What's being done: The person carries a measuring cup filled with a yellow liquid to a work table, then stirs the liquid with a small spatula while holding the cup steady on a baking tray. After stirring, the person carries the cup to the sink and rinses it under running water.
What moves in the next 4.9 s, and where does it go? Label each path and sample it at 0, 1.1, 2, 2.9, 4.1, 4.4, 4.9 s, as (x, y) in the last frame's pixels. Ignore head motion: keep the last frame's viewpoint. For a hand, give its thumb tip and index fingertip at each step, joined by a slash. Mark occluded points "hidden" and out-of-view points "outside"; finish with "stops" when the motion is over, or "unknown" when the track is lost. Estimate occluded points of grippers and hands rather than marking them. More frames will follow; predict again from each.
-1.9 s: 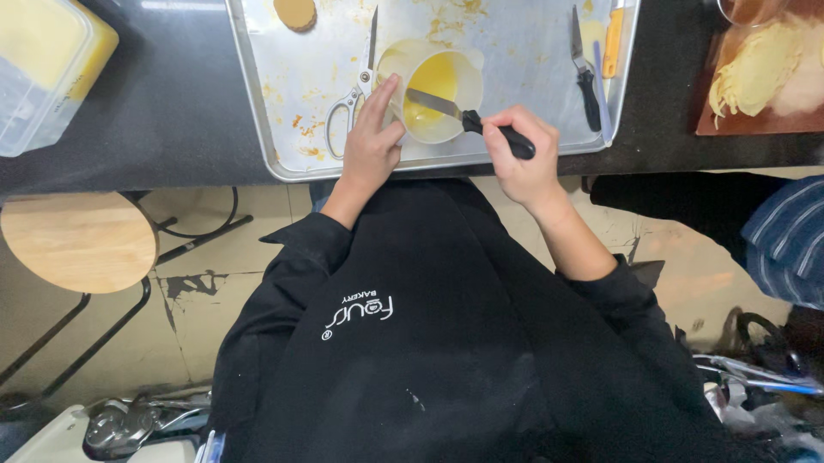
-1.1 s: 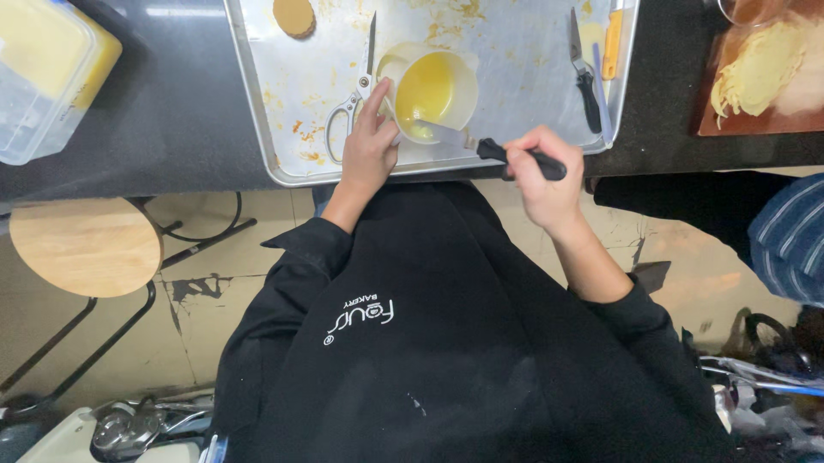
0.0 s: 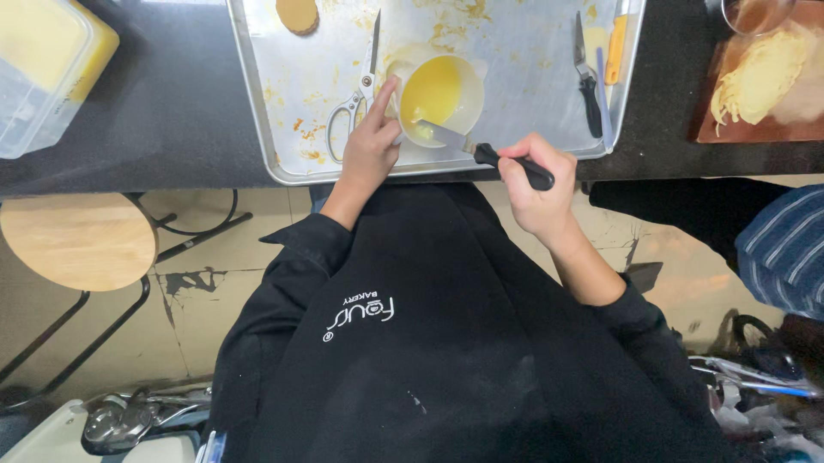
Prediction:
translucent plastic measuring cup: (438, 98) (443, 102) (443, 93) (454, 80) stops
black-handled offset spatula: (484, 153) (509, 134) (510, 118) (497, 124) (501, 116) (521, 118) (516, 120)
left hand: (392, 136)/(388, 136) (392, 138)/(388, 138) (397, 138)/(392, 136) (409, 130)/(405, 130) stops
right hand: (507, 158)/(507, 158) (550, 124)/(539, 130) (530, 130)/(531, 126) (514, 163)/(507, 147) (532, 149)/(510, 133) (553, 155)/(530, 133) (550, 165)/(522, 140)

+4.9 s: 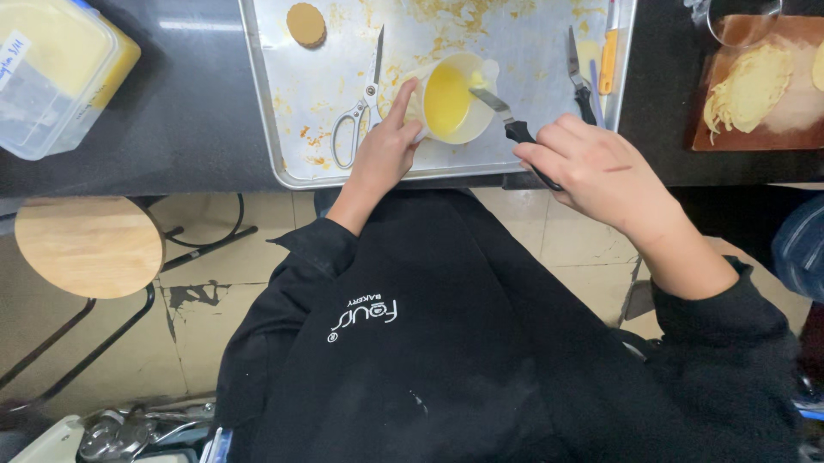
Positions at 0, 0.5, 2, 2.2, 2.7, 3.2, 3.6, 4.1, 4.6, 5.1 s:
translucent plastic measuring cup: (457, 96) (458, 98) (459, 116) (457, 116) (456, 118) (453, 116) stops
black-handled offset spatula: (516, 130) (546, 127) (497, 159) (495, 165) (516, 172) (516, 133) (512, 137) (497, 128) (483, 146) (477, 135)
right hand: (550, 173)/(522, 148) (568, 167)/(561, 144) (509, 192)/(502, 173) (508, 197)/(503, 178) (541, 191)/(535, 176) (528, 117)/(538, 130) (526, 110)/(538, 131) (508, 120)/(515, 125) (490, 139)/(502, 145) (488, 124)/(496, 135)

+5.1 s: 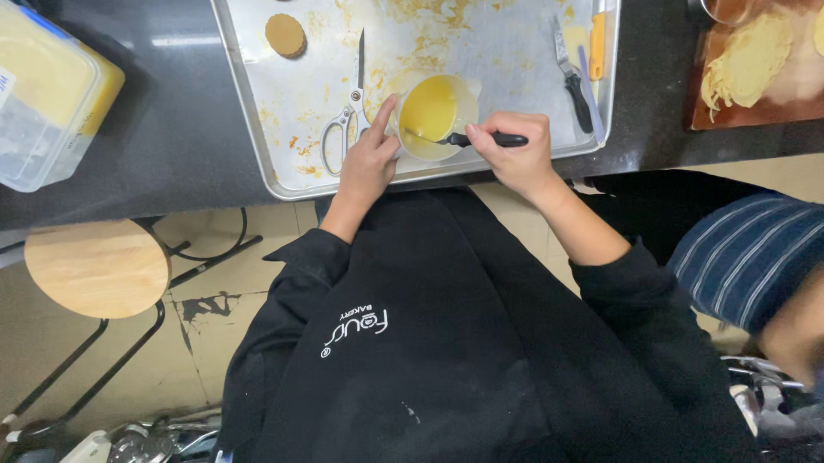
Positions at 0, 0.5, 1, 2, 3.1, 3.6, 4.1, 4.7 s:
black-handled offset spatula: (461, 139) (469, 149) (477, 143) (477, 147) (494, 140) (482, 135) (449, 152) (480, 147)
left hand: (390, 153)/(388, 152) (390, 152)/(387, 150) (391, 152)/(383, 155) (389, 153)/(388, 153) (394, 151)/(387, 150) (393, 146)/(397, 135) (393, 154)/(392, 149) (392, 156)/(393, 151)
right hand: (471, 127)/(481, 137) (488, 124)/(488, 147) (490, 126)/(501, 145) (498, 113)/(499, 139) (519, 110)/(515, 133) (499, 145)/(502, 140) (458, 165)/(460, 160) (495, 160)/(497, 155)

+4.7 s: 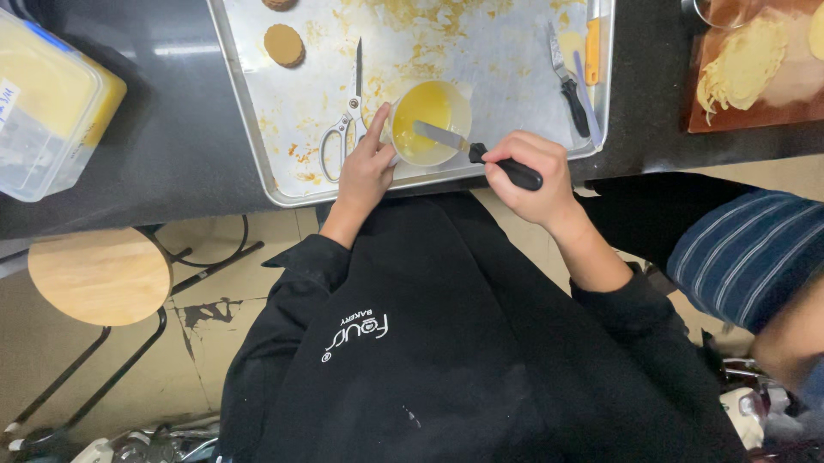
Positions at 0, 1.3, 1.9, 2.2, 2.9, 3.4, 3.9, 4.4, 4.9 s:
black-handled offset spatula: (476, 152) (446, 166) (443, 165) (446, 160) (448, 172) (478, 163) (469, 165) (462, 154) (466, 161)
right hand: (491, 164)/(493, 159) (455, 178)/(457, 175) (452, 180)/(455, 175) (455, 170)/(457, 166) (459, 188)/(462, 183) (498, 171)/(496, 167) (486, 176)/(487, 171) (472, 166)/(474, 163) (479, 176)/(480, 173)

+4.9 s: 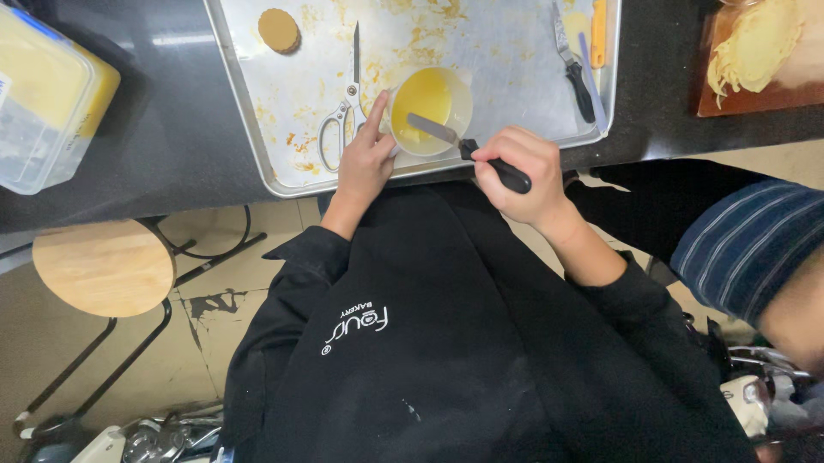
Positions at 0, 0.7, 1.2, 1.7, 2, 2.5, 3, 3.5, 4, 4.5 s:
right hand: (481, 164)/(482, 160) (469, 167)/(469, 163) (485, 168)/(486, 164) (482, 157)/(481, 153) (500, 162)/(500, 156) (476, 168)/(476, 165) (487, 152)/(486, 149) (492, 163)/(492, 160) (475, 165)/(477, 162) (486, 151)/(485, 149)

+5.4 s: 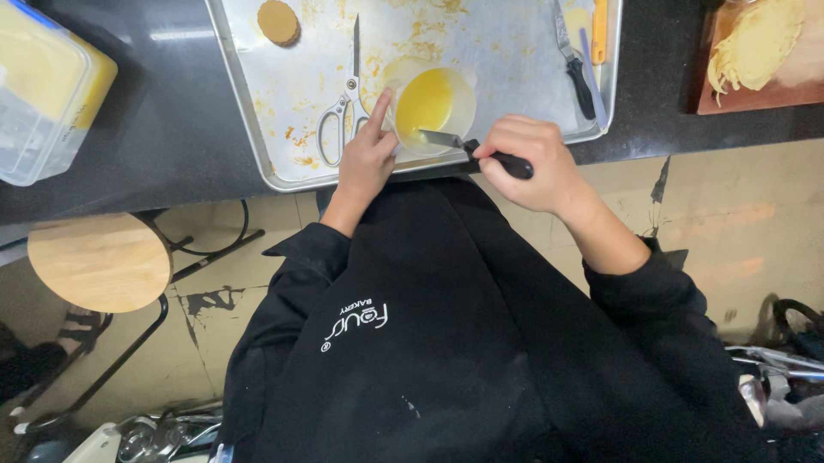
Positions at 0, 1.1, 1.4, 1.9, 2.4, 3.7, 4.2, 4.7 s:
translucent plastic measuring cup: (433, 109) (432, 107) (427, 101) (404, 70) (392, 51) (419, 20) stops
black-handled offset spatula: (472, 148) (472, 142) (474, 128) (476, 93) (480, 61) (545, 94) (493, 61) (537, 91)
left hand: (389, 147)/(383, 149) (390, 145)/(385, 148) (390, 143)/(384, 140) (382, 125)/(375, 120) (381, 103)/(372, 94) (411, 71)/(402, 56) (416, 71)/(404, 53) (413, 70)/(408, 40)
right hand: (487, 159)/(488, 158) (483, 155)/(484, 153) (490, 140)/(490, 136) (497, 90)/(492, 88) (488, 62)/(493, 52) (581, 95)/(572, 99) (561, 33)/(521, 47) (606, 72)/(570, 81)

